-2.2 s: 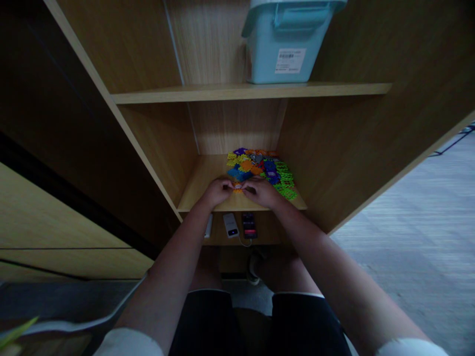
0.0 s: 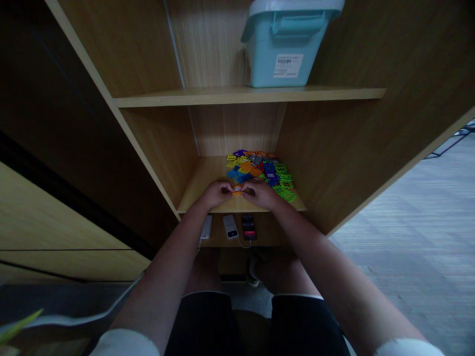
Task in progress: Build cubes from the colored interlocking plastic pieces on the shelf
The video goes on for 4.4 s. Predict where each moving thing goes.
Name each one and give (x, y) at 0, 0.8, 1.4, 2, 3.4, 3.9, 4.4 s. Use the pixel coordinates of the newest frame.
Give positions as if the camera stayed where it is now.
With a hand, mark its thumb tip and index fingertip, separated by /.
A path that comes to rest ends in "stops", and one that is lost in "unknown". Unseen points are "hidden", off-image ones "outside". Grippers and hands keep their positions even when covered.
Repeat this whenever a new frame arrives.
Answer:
right hand: (243, 194)/(242, 194) (243, 194)/(242, 192) (243, 195)/(242, 192) (247, 183)/(252, 177) (150, 239)/(150, 232) unknown

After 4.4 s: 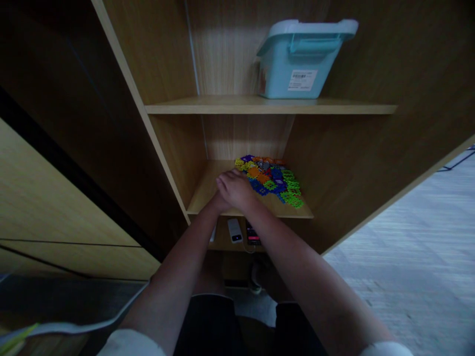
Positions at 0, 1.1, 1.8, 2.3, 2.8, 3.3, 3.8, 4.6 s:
flat orange interlocking piece: (263, 178) (260, 176) (248, 190) stops
right hand: (217, 181)/(219, 183) (261, 180)/(265, 175) (249, 196)/(248, 186) (248, 197)/(247, 187) (248, 197)/(247, 192) (248, 197)/(246, 193) (252, 198)/(247, 189) (252, 198)/(248, 189)

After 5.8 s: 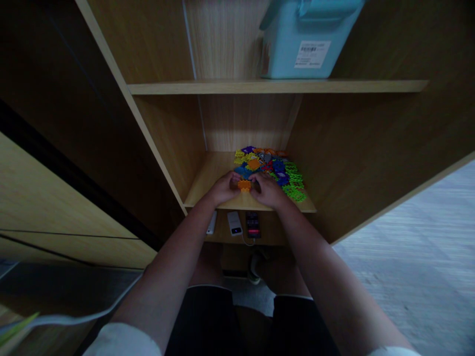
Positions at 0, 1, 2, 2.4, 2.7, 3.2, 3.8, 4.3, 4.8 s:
right hand: (253, 190)/(249, 181) (265, 180)/(269, 173) (280, 170)/(284, 165) (275, 175)/(279, 170) (265, 179)/(268, 174) (275, 173)/(273, 170) (266, 178)/(269, 176) (265, 178)/(272, 172) (269, 176)/(266, 174)

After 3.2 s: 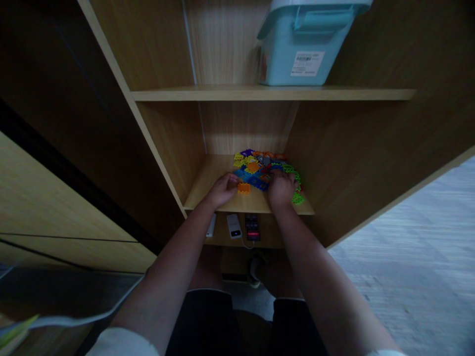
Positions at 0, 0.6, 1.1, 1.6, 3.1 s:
right hand: (274, 176)/(271, 173) (265, 181)/(268, 179) (264, 180)/(271, 175) (268, 179)/(265, 176) (258, 178)/(256, 172)

